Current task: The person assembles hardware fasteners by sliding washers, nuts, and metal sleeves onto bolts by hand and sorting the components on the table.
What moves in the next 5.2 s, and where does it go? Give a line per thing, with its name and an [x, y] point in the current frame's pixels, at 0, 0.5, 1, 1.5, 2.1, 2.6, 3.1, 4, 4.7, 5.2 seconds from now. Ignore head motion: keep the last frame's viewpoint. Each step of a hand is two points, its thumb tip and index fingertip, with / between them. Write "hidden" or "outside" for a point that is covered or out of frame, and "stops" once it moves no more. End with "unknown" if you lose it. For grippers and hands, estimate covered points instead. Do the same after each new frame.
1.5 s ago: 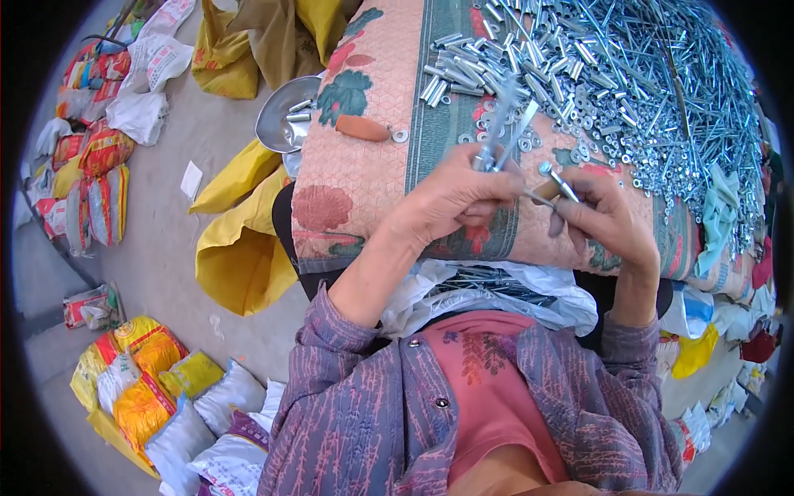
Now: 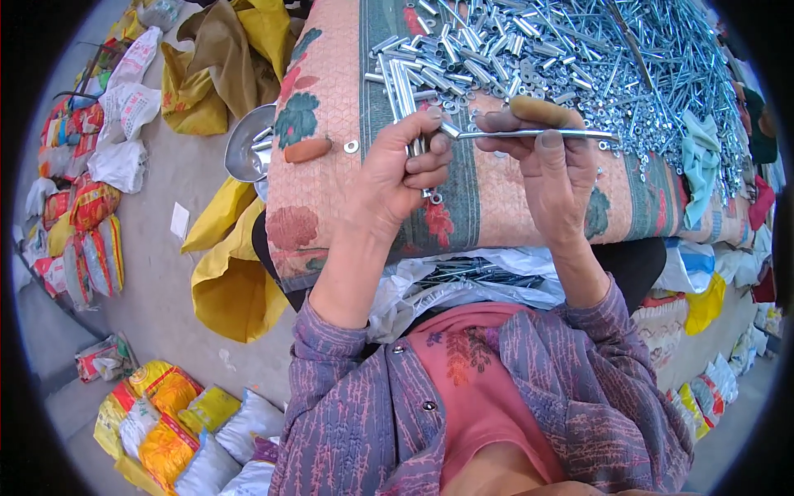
bunch of long steel bolts: [408, 118] [432, 127] [451, 125] [383, 141] [372, 153] [365, 157] [389, 178] [401, 184] [416, 191] [420, 198]
long steel bolt with nut: [536, 134] [509, 168] hidden hidden hidden hidden hidden hidden hidden hidden
left hand: [433, 117]/[435, 123] [459, 129]/[464, 138] [471, 129]/[477, 142] [417, 145]/[427, 129] [412, 186]/[409, 168] [395, 172]/[398, 165] [415, 195]/[423, 191] [427, 209]/[426, 212] [437, 225]/[438, 228] [442, 227]/[442, 231]
right hand: [552, 132]/[521, 103] [520, 177]/[485, 125] [485, 162]/[481, 98] [514, 137]/[497, 106] [471, 129]/[472, 118] [500, 145]/[496, 137] [484, 160]/[488, 152] [445, 131]/[445, 121] [468, 136]/[460, 124] [475, 140]/[464, 140]

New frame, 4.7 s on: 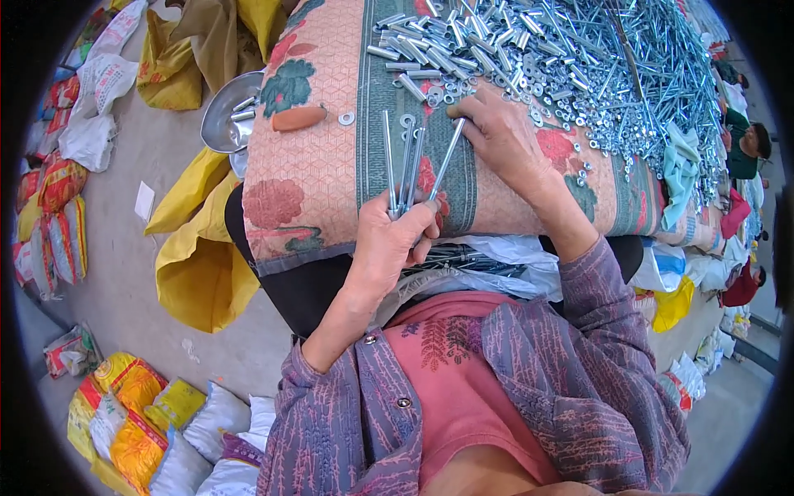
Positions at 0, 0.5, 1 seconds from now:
right hand: [465, 121]/[458, 108] [476, 124]/[464, 124] [482, 147]/[471, 127]

